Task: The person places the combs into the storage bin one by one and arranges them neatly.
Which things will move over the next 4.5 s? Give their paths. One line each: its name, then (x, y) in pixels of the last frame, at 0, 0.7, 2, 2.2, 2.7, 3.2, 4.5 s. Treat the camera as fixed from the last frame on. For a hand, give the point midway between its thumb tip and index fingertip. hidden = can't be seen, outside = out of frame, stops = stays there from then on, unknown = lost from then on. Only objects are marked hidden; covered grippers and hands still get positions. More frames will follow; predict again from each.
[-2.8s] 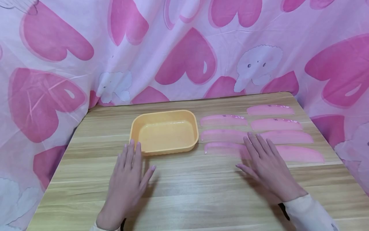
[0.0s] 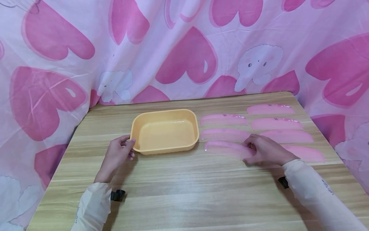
pink comb: (230, 150) (229, 138) (181, 118) (174, 120) (165, 128) (166, 133) (166, 136)
right hand: (246, 155) (248, 142) (198, 121) (190, 122) (180, 129) (179, 135) (185, 121)

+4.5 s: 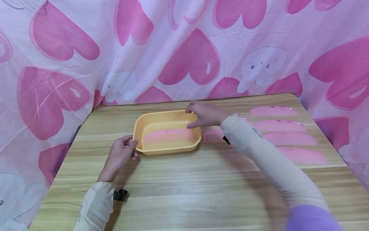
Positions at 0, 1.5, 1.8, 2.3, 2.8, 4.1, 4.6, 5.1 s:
pink comb: (218, 135) (227, 136) (227, 136) (228, 135) (229, 123) (171, 123) (168, 133) (169, 135)
right hand: (188, 121) (240, 138) (240, 139) (241, 139) (242, 129) (187, 126) (182, 135) (182, 136)

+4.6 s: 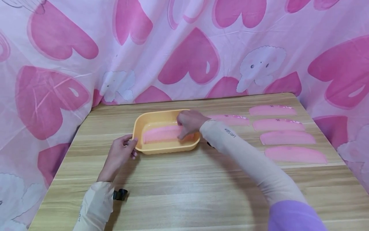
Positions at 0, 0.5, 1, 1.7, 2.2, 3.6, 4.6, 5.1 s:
yellow plastic storage bin: (167, 132) (167, 132) (167, 132) (167, 131) (167, 132) (168, 131) (186, 129) (194, 129)
pink comb with flower print: (228, 120) (228, 120) (228, 120) (228, 120) (228, 120) (228, 121) (217, 109) (202, 113)
left hand: (136, 138) (136, 138) (136, 137) (136, 138) (136, 138) (137, 138) (156, 135) (163, 134)
right hand: (181, 134) (182, 136) (181, 127) (224, 112) (235, 116) (237, 126) (230, 114) (216, 118)

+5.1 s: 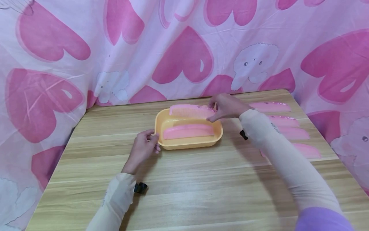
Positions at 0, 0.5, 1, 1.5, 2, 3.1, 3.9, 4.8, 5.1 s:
pink comb with flower print: (194, 112) (188, 123) (189, 130) stops
pink comb: (304, 151) (304, 151) (304, 151) (304, 151) (304, 151) (304, 151) (289, 154) (277, 148) (263, 136)
right hand: (210, 116) (202, 125) (201, 131) (200, 129) (218, 120) (291, 146) (296, 154) (284, 150) (271, 139)

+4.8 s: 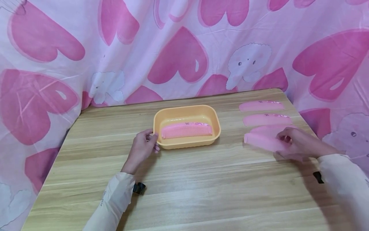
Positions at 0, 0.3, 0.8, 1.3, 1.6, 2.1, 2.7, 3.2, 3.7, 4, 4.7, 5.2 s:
pink comb: (270, 143) (256, 132) (226, 117) (201, 114) (190, 116) (185, 124) (185, 128) stops
pink comb: (275, 130) (275, 130) (275, 130) (275, 130) (275, 130) (275, 130) (275, 130) (275, 130) (275, 130) (275, 130) (275, 130) (265, 129)
right hand: (278, 147) (265, 136) (238, 122) (213, 118) (201, 120) (193, 126) (194, 130) (200, 121) (231, 117) (251, 120) (277, 131) (279, 135)

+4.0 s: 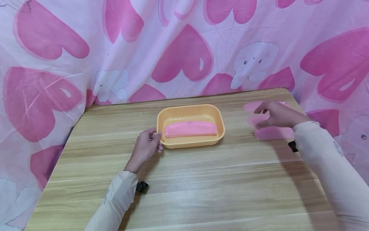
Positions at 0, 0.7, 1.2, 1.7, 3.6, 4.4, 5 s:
pink comb: (277, 133) (277, 133) (278, 134) (277, 138) (211, 112) (189, 124) (190, 128)
right hand: (257, 120) (283, 132) (285, 136) (284, 140) (220, 116) (195, 126) (195, 129)

